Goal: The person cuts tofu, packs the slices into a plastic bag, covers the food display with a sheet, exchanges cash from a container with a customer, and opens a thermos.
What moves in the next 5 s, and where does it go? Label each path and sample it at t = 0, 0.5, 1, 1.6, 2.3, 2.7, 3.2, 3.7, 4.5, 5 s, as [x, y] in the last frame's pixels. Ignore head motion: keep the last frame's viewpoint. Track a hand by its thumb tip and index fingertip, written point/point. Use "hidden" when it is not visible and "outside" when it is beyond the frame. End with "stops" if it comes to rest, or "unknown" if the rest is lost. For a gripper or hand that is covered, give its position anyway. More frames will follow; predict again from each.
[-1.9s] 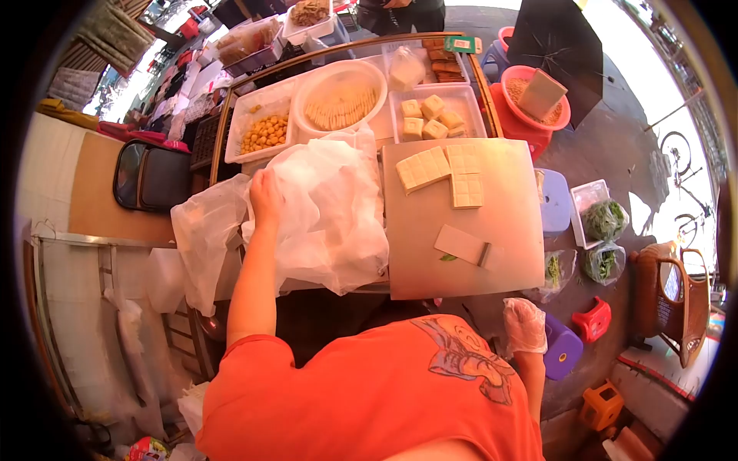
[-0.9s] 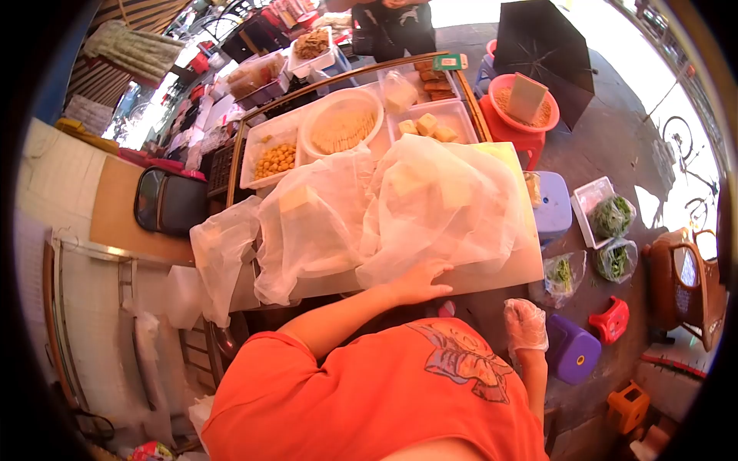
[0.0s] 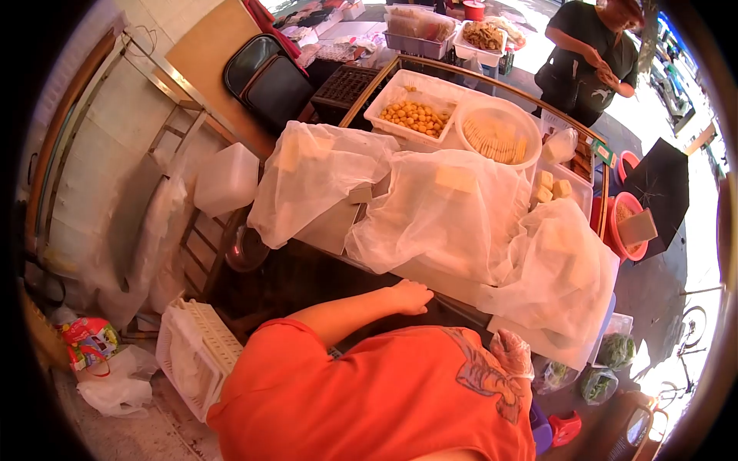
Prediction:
left hand: [423, 312]/[423, 300] [410, 284]/[415, 258] [410, 287]/[414, 263] [420, 286]/[412, 264] [434, 288]/[419, 267] [434, 286]/[420, 265] [524, 255]/[510, 250] [520, 334]/[529, 315] stops
right hand: [495, 341]/[500, 332] [471, 324]/[476, 327] [488, 349]/[487, 360] [535, 394]/[535, 393] [534, 424]/[532, 422] [549, 406]/[549, 403] [564, 393]/[562, 393] [553, 414]/[546, 417] [448, 435]/[454, 436] [511, 417]/[497, 419]

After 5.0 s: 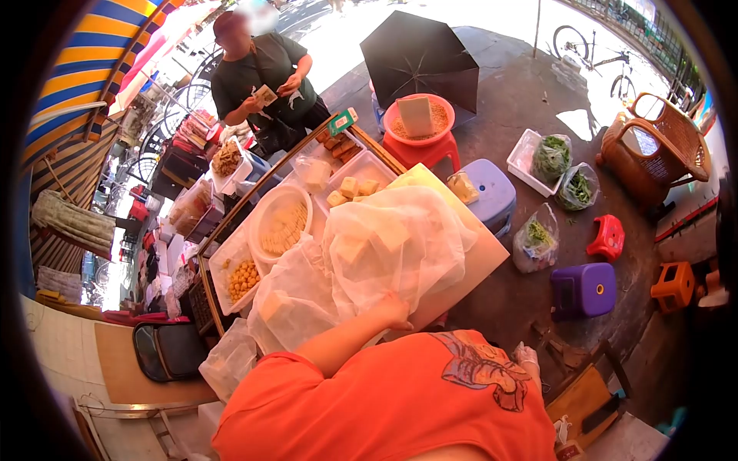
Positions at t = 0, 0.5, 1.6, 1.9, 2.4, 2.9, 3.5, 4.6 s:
single paper banknote: hidden hidden hidden hidden hidden [289, 135] [300, 151] outside
left hand: [410, 330]/[399, 306] [410, 330]/[402, 307] [412, 329]/[400, 309] [409, 331]/[400, 309] [411, 329]/[399, 307] [351, 209]/[352, 218] [306, 126]/[304, 134] outside
right hand: [520, 342]/[517, 353] [521, 364]/[526, 368] [525, 349]/[524, 360] [525, 352]/[522, 363] [525, 349]/[522, 361] [524, 353]/[524, 364] [508, 383]/[505, 392] outside

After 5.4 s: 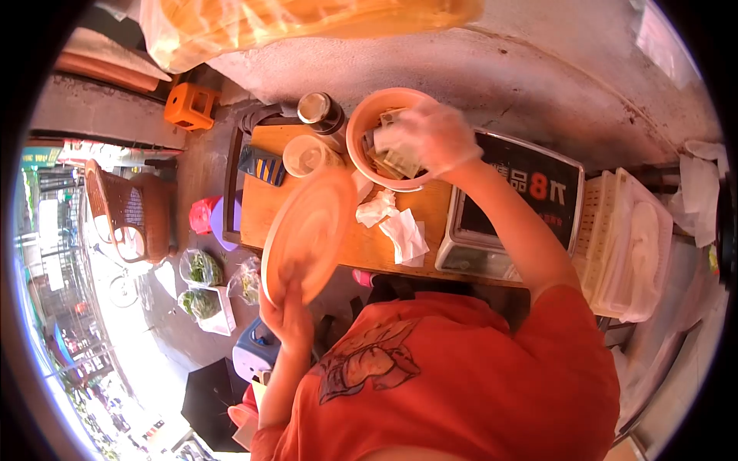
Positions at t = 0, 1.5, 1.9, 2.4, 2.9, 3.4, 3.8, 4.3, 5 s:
round pink plastic lid: [308, 236] [391, 248] stops
small stack of banknotes: hidden [351, 218] [344, 240] [354, 223] [341, 218] [336, 225] [363, 215] [364, 217] [348, 206]
left hand: [291, 281]/[280, 262] [350, 219]/[363, 204] [346, 243]/[356, 227] [350, 227]/[371, 210] [345, 220]/[355, 213] [339, 228]/[351, 219] [366, 219]/[376, 205] [367, 221]/[379, 207] [355, 208]/[359, 195]
right hand: [411, 142]/[402, 130] [362, 168]/[367, 167] [378, 139]/[377, 133] [398, 126]/[399, 123] [381, 121]/[394, 124] [384, 126]/[395, 120] [383, 125]/[380, 123] [360, 132]/[372, 130] [409, 125]/[411, 121]

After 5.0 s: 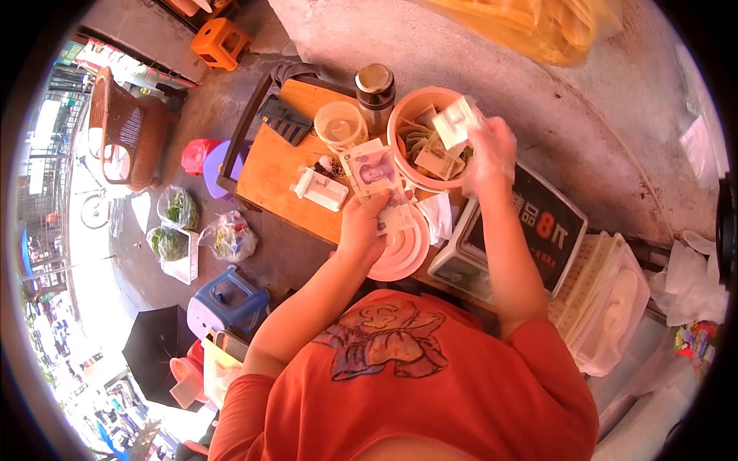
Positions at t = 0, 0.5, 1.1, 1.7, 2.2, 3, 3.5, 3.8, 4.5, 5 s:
round pink plastic lid: [394, 243] [394, 243] [394, 243] [394, 243] [394, 243] [391, 237] [381, 245] [377, 246] [496, 113] [442, 136]
small stack of banknotes: [377, 187] [283, 218] [215, 448] outside [225, 460] hidden hidden hidden hidden hidden
left hand: [386, 191]/[391, 179] [286, 223]/[296, 210] [216, 448]/[216, 447] [224, 460]/outside [223, 456]/[227, 459] [202, 398]/[200, 395] [277, 319]/[277, 313] [306, 269]/[304, 258] [333, 133]/[323, 92] [384, 111]/[381, 67]
right hand: [464, 130]/[466, 127] [321, 265]/[318, 255] [279, 332]/[284, 326] [288, 336]/[292, 334] [289, 343]/[297, 335] [397, 244]/[418, 236] [398, 231]/[415, 205] [390, 221]/[403, 205] [486, 175]/[506, 156] [408, 167]/[420, 145]

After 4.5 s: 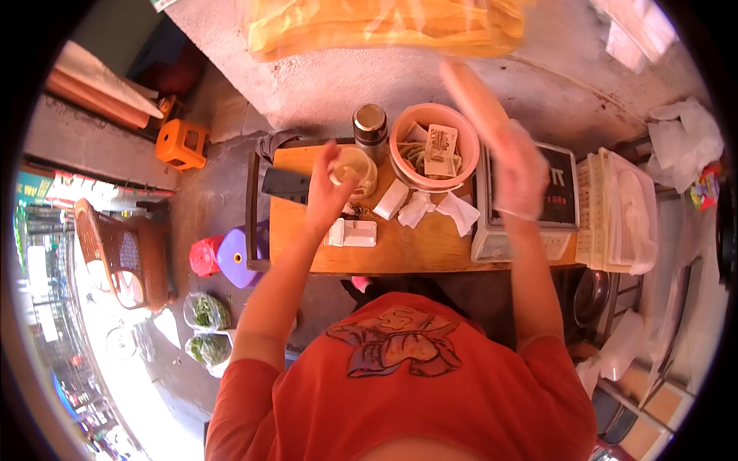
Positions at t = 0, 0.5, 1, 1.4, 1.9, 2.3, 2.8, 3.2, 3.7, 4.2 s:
round pink plastic lid: [479, 106] [435, 143] stops
steel thermos flask: [371, 141] [374, 130] [376, 120] [333, 110] [222, 224] [264, 263] [270, 257] [274, 254] stops
steel thermos cup cap: [369, 120] [374, 116] [374, 110] [392, 69] [325, 211] [290, 212] [286, 229] hidden hidden hidden
left hand: [356, 175]/[331, 145] [384, 142]/[363, 107] [386, 133]/[365, 102] [340, 124]/[307, 90] [223, 238]/[187, 216] [265, 273]/[236, 260] [273, 269]/[235, 257] [278, 264]/[244, 251] stops
right hand: [496, 152]/[502, 132] [423, 179]/[424, 157] [364, 130]/[388, 90] [369, 72]/[406, 47] [320, 227]/[320, 188] [285, 227]/[288, 195] [288, 241]/[274, 212] [263, 279]/[237, 270] [259, 276]/[242, 271] [251, 272]/[242, 272]

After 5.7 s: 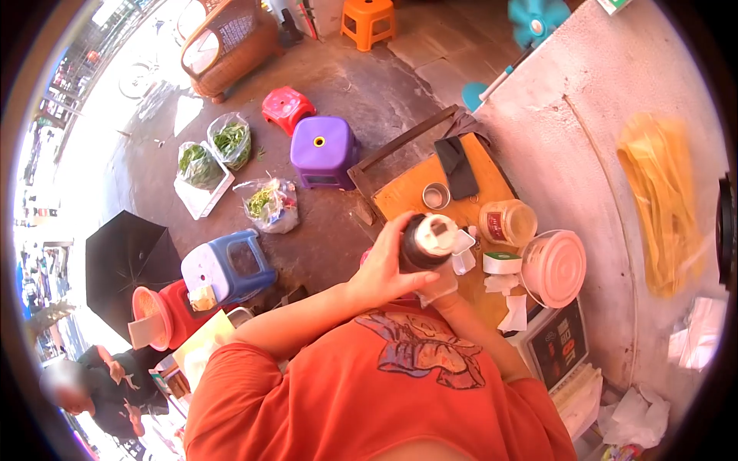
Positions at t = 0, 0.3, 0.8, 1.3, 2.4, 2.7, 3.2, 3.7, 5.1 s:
steel thermos flask: [423, 247] [481, 278] [496, 279] [474, 278] [486, 314] [488, 313] [488, 312] [487, 313] [482, 315]
steel thermos cup cap: [436, 196] [436, 196] [438, 197] [450, 225] [446, 256] [443, 256] [442, 253] [439, 254] [436, 255]
left hand: [433, 279]/[412, 212] [461, 295]/[479, 245] [438, 216]/[433, 175] [446, 244]/[451, 203] [445, 276]/[451, 237] [442, 275]/[448, 237] [439, 270]/[445, 234] [436, 273]/[442, 236] [433, 274]/[438, 235]
right hand: [398, 264]/[420, 225] [443, 302]/[460, 266] [470, 298]/[502, 261] [458, 297]/[487, 258] [480, 325]/[483, 290] [482, 320]/[484, 291] [481, 316]/[489, 288] [484, 316]/[486, 289] [481, 315]/[478, 292]

